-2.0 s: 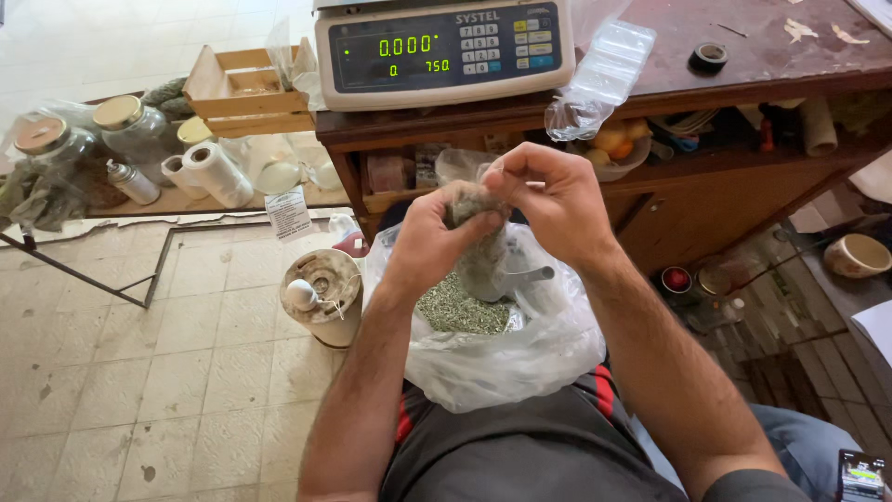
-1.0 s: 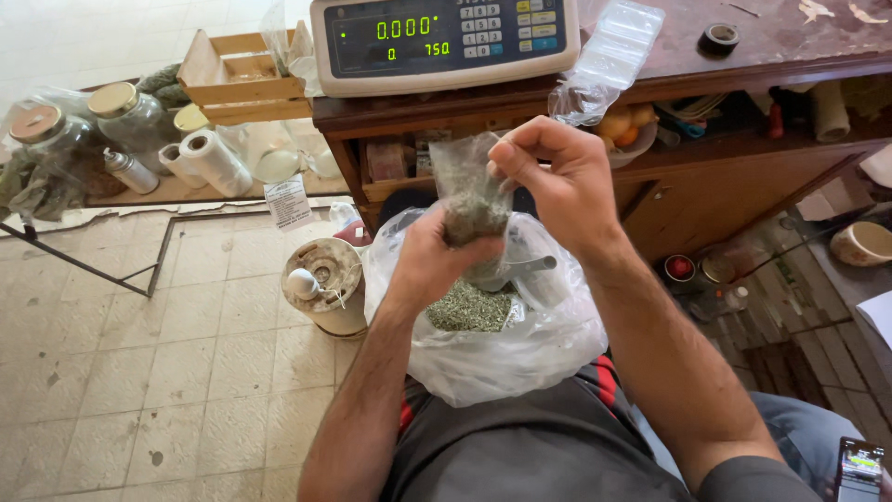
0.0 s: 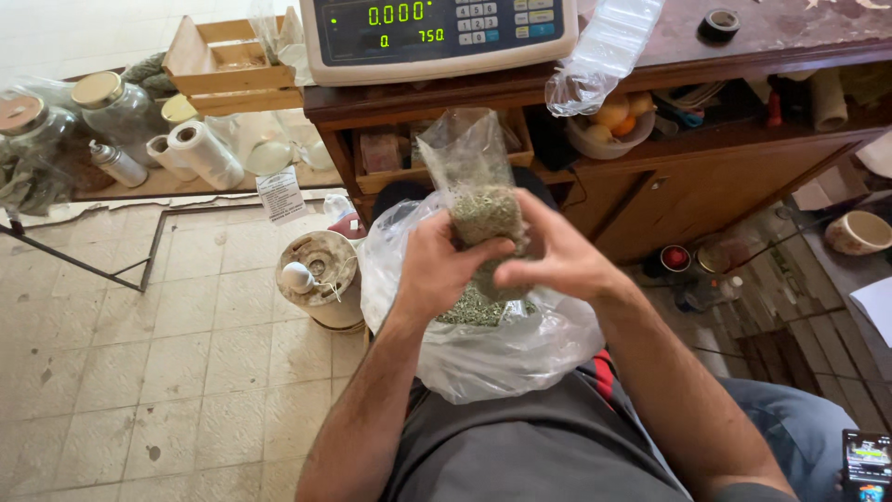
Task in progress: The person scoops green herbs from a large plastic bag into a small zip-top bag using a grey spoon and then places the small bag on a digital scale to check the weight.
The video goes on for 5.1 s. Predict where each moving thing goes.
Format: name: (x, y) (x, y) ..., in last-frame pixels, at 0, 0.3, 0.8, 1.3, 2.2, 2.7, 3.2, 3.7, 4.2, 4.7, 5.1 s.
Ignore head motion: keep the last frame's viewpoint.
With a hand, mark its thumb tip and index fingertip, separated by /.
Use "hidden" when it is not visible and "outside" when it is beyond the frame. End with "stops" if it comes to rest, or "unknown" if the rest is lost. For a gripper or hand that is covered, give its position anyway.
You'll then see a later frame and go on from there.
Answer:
small clear bag filled with herbs: (481, 202) (490, 205) (526, 248) (507, 258) (545, 229) (553, 161) (522, 205) (529, 231) (515, 231) (532, 224) (533, 189)
left hand: (524, 244)/(502, 220) (521, 249)/(490, 216) (439, 262)/(410, 209) (425, 286)/(404, 246) (432, 279)/(414, 240) (489, 212)/(480, 185) (516, 175)/(504, 181) (515, 193)/(508, 195) (513, 189)/(500, 171) (526, 231)/(513, 225) (547, 276)/(532, 237)
right hand: (488, 283)/(479, 196) (494, 285)/(489, 245) (557, 274)/(553, 242) (541, 263)/(563, 248) (573, 262)/(584, 263) (530, 248)/(521, 229) (534, 230)/(522, 173) (535, 183)/(529, 184) (526, 188)/(527, 189) (542, 166)/(552, 169) (550, 104)/(563, 125)

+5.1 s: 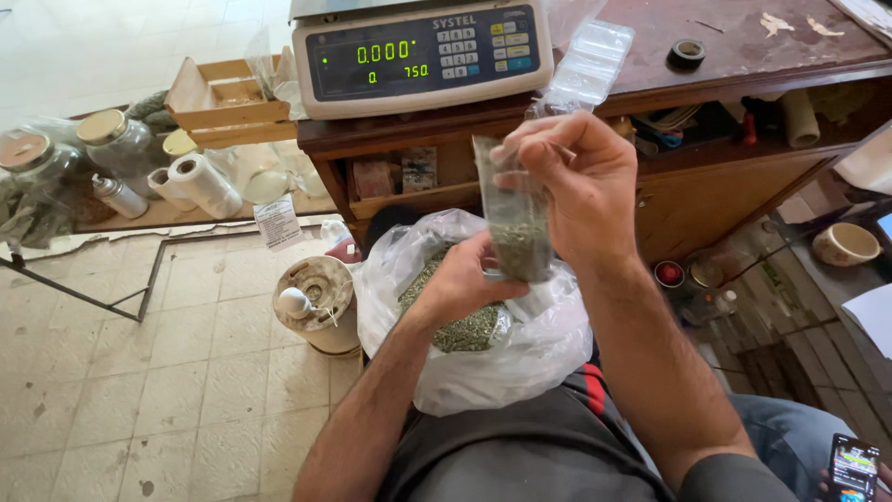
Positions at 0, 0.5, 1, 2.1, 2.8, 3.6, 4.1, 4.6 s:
small clear bag filled with herbs: (514, 212) (491, 190) (499, 185) (485, 195) (474, 221) (514, 239) (419, 174) hidden
left hand: (533, 295)/(519, 257) (508, 268)/(504, 248) (504, 254)/(492, 270) (515, 245)/(502, 230) (492, 161)/(488, 173) (496, 210)/(501, 180) (424, 40)/(433, 44) outside
right hand: (521, 136)/(535, 154) (505, 125)/(520, 132) (517, 109)/(533, 118) (490, 132)/(510, 144) (495, 151)/(505, 160) (502, 179)/(498, 171) (549, 217)/(550, 211) (571, 254)/(567, 252)

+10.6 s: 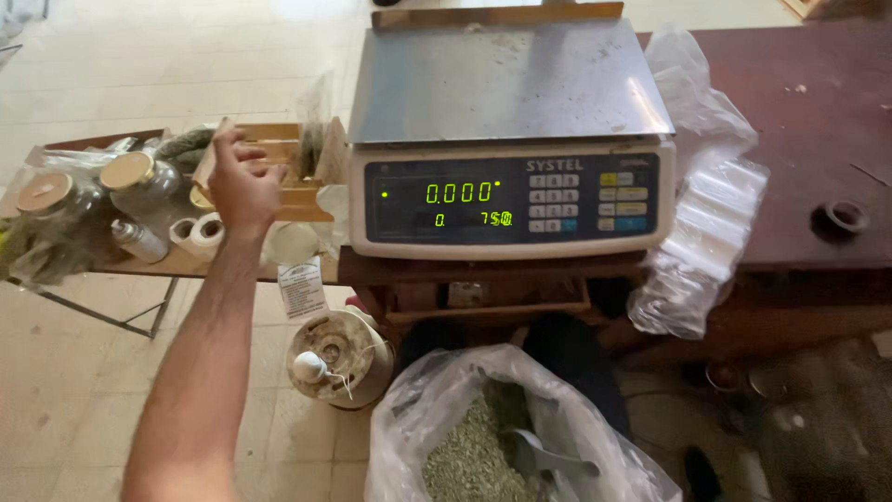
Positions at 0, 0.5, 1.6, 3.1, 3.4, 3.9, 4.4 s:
left hand: (283, 171)/(244, 133) (181, 457)/(187, 427) (785, 300)/(763, 297) (777, 291)/(782, 287) (815, 354)/(813, 355) outside outside
right hand: (599, 484)/(599, 472) (707, 413)/(707, 400) (817, 331)/(840, 299) (812, 324)/(816, 272) (794, 324)/(811, 270) (794, 326)/(819, 271) outside

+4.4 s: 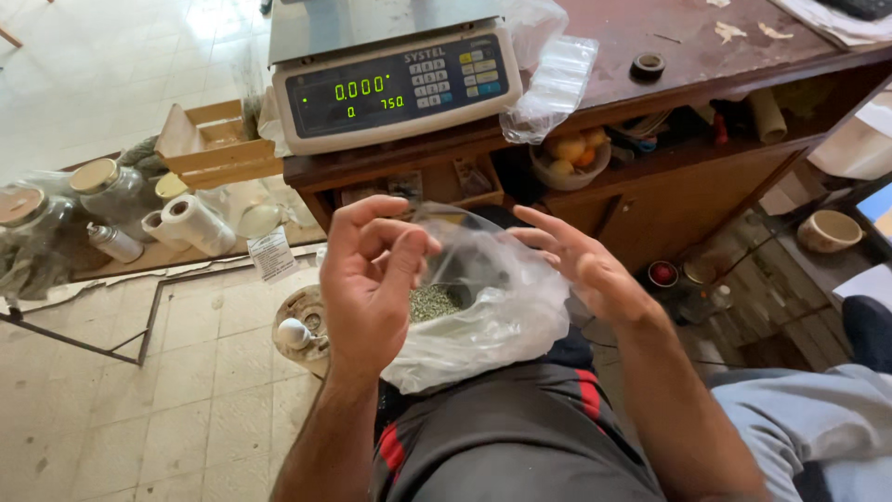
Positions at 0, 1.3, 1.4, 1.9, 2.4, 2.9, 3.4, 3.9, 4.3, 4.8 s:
large plastic bag of green herbs: (467, 310) (467, 310) (467, 310) (467, 310) (467, 310) (467, 310) (467, 310) (467, 310) (467, 310) (449, 307)
small empty clear bag: (467, 248) (589, 326) (595, 332) (600, 332) (593, 317) (592, 288) (555, 366) (581, 338) (531, 356) (387, 412)
left hand: (419, 232)/(404, 206) (413, 421)/(424, 423) (422, 440)/(432, 420) (345, 452)/(358, 434) (357, 400)/(353, 382) (320, 383)/(313, 350) (524, 347)/(519, 314) (484, 322)/(483, 361) (445, 323)/(454, 336) (416, 393)/(406, 387)
right hand: (593, 258)/(520, 208) (588, 341)/(566, 323) (592, 336)/(574, 323) (605, 333)/(596, 330) (599, 322)/(580, 308) (591, 312)/(582, 266) (572, 364)/(559, 299) (628, 349)/(606, 282) (616, 330)/(598, 285) (535, 342)/(516, 299)

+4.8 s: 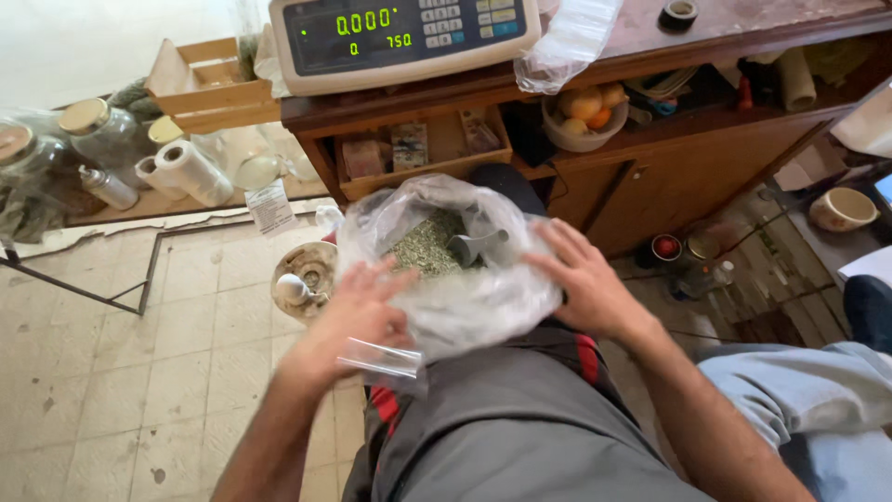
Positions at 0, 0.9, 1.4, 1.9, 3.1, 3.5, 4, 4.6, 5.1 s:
large plastic bag of green herbs: (449, 265) (489, 343) (486, 337) (489, 334) (482, 307) (471, 305) stops
small empty clear bag: (382, 365) hidden hidden (413, 327) (421, 343) (446, 311) (469, 287) stops
left hand: (412, 348)/(402, 342) (405, 480)/(381, 473) (407, 465)/(378, 457) (376, 261)/(419, 260) (428, 292)/(436, 271) (471, 253)/(447, 267) (464, 249)/(456, 260) (462, 249)/(456, 270) (447, 271)/(454, 271)
right hand: (536, 303)/(520, 257) (647, 410)/(634, 394) (666, 432)/(612, 366) (531, 284)/(516, 271) (509, 224)/(491, 174) (478, 271)/(461, 202) (473, 258)/(470, 251) (485, 247)/(486, 250) (476, 250)/(473, 242)

